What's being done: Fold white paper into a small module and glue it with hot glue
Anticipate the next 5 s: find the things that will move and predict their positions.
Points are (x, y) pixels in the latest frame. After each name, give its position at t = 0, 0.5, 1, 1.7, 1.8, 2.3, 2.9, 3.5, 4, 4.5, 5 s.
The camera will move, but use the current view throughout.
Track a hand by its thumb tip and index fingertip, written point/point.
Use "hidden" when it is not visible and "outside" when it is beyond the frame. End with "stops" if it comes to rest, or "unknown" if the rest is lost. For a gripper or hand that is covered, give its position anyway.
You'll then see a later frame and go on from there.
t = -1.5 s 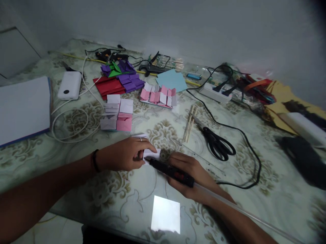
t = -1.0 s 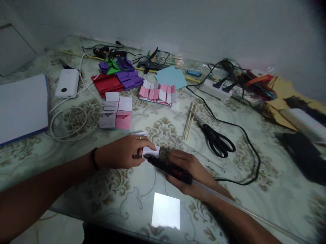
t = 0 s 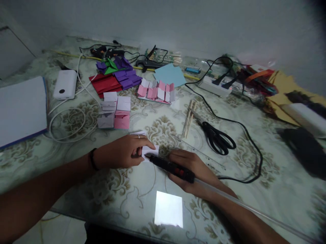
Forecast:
black hot glue gun: (175, 169) (178, 167) (181, 166) (186, 166) (187, 166) (190, 165) (190, 164) (192, 156) (189, 139) stops
folded white paper module: (150, 152) (149, 152) (149, 153) (150, 153) (150, 153) (150, 153) (150, 153) (150, 153) (151, 155) (151, 156) (152, 162)
left hand: (140, 156)/(156, 151) (140, 156)/(155, 150) (140, 156)/(155, 150) (141, 156)/(155, 151) (141, 156)/(155, 151) (141, 156)/(155, 150) (141, 157)/(155, 150) (142, 156)/(156, 151) (151, 150)/(158, 152) (147, 156)/(154, 151) (149, 158)/(148, 159)
right hand: (166, 171)/(175, 173) (169, 168)/(174, 172) (174, 167)/(175, 171) (179, 167)/(182, 171) (180, 167)/(184, 171) (185, 167)/(190, 172) (184, 165)/(191, 172) (184, 157)/(187, 161) (197, 147)/(188, 136) (172, 154)/(166, 150) (156, 161)/(153, 159)

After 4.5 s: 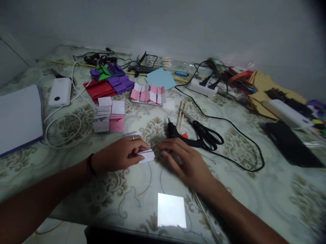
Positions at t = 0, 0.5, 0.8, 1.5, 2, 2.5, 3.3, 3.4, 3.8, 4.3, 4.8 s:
folded white paper module: (146, 156) (147, 161) (148, 162) (148, 161) (148, 162) (144, 170) (148, 167) (148, 166) (150, 165) (149, 164) (149, 161)
left hand: (142, 157)/(149, 152) (144, 158)/(144, 159) (144, 158)/(145, 158) (146, 158)/(141, 159) (142, 156)/(143, 158) (143, 161)/(142, 164) (142, 165)/(144, 166) (140, 165)/(141, 167) (144, 165)/(150, 165) (143, 161)/(147, 164) (143, 156)/(146, 159)
right hand: (164, 153)/(158, 150) (151, 161)/(148, 159) (151, 161)/(148, 158) (150, 159)/(148, 159) (153, 161)/(149, 159) (150, 177)/(145, 170) (153, 164)/(155, 167) (154, 165)/(154, 167) (155, 163)/(155, 167) (157, 161)/(153, 159) (154, 163)/(150, 159)

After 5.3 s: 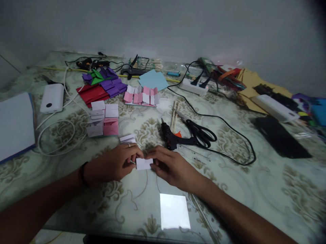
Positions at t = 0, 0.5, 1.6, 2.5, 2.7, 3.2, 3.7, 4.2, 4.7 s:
black hot glue gun: (174, 139) (174, 139) (172, 138) (183, 157) (175, 163) (167, 166) (168, 166) (169, 164) (171, 163)
folded white paper module: (144, 163) (145, 163) (145, 157) (141, 150) (143, 154) stops
left hand: (132, 163)/(142, 162) (137, 164)/(142, 161) (132, 153)/(145, 157) (132, 151)/(142, 149) (134, 155)/(144, 152) (135, 155)/(146, 155) stops
right hand: (153, 165)/(145, 161) (153, 160)/(147, 159) (180, 144)/(172, 134) (163, 163)/(176, 166) (160, 166)/(169, 170) (156, 168)/(166, 173) (157, 168)/(167, 173) (159, 167)/(169, 171) (163, 165)/(164, 169)

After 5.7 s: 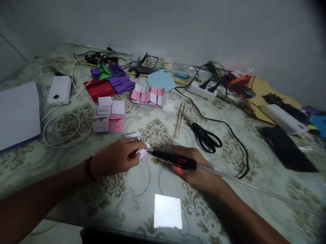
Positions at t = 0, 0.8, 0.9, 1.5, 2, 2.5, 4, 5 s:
black hot glue gun: (177, 160) (180, 157) (180, 157) (180, 158) (189, 149) (176, 134) stops
folded white paper module: (145, 152) (145, 153) (145, 153) (145, 153) (146, 152) (146, 159) (147, 159) (146, 164)
left hand: (137, 153)/(147, 149) (136, 154)/(147, 150) (136, 153)/(147, 150) (136, 154)/(148, 147) (136, 155)/(149, 144) (138, 155)/(145, 158) (145, 155)/(143, 157) (140, 160)/(139, 164)
right hand: (168, 162)/(169, 166) (170, 159)/(178, 165) (170, 159)/(178, 165) (168, 160)/(174, 166) (171, 150)/(181, 157) (184, 144)/(178, 132) (151, 156)/(151, 159) (150, 162)/(153, 166)

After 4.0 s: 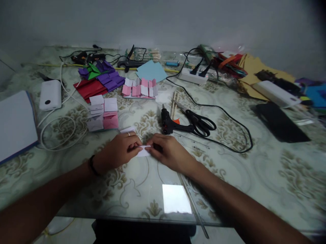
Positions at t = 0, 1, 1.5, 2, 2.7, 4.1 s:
left hand: (141, 147)/(139, 150) (138, 153)/(137, 157) (138, 151)/(141, 155) (139, 151)/(141, 157) (137, 150)/(135, 156) (139, 152)/(141, 156)
right hand: (147, 148)/(147, 150) (147, 153)/(150, 157) (147, 152)/(145, 156) (147, 153)/(144, 154) (146, 154)/(145, 154) (148, 153)/(147, 157)

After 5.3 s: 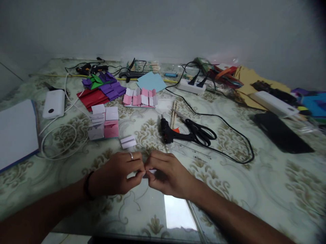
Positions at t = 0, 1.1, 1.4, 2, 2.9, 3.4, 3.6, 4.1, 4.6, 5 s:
folded white paper module: (145, 174) (140, 171) (143, 175) (141, 171) (142, 180) stops
folded white paper module: (128, 142) (128, 142) (128, 142) (128, 143) (142, 157) (143, 163) (145, 163) (143, 161) (145, 161) (145, 166)
left hand: (141, 170)/(141, 176) (140, 168)/(141, 172) (139, 170)/(141, 176) (128, 143)/(129, 141) (138, 159)/(139, 161) (139, 161)/(139, 166) (138, 162)/(139, 168) (135, 159)/(139, 163) (137, 158)/(139, 162) (142, 165)/(143, 169)
right hand: (149, 172)/(149, 175) (147, 170)/(149, 173) (149, 174)/(151, 180) (153, 171)/(153, 176) (147, 162)/(145, 160) (146, 164)/(145, 165) (148, 165)/(145, 166) (156, 161)/(152, 162) (153, 157)/(152, 161) (150, 166)/(151, 170)

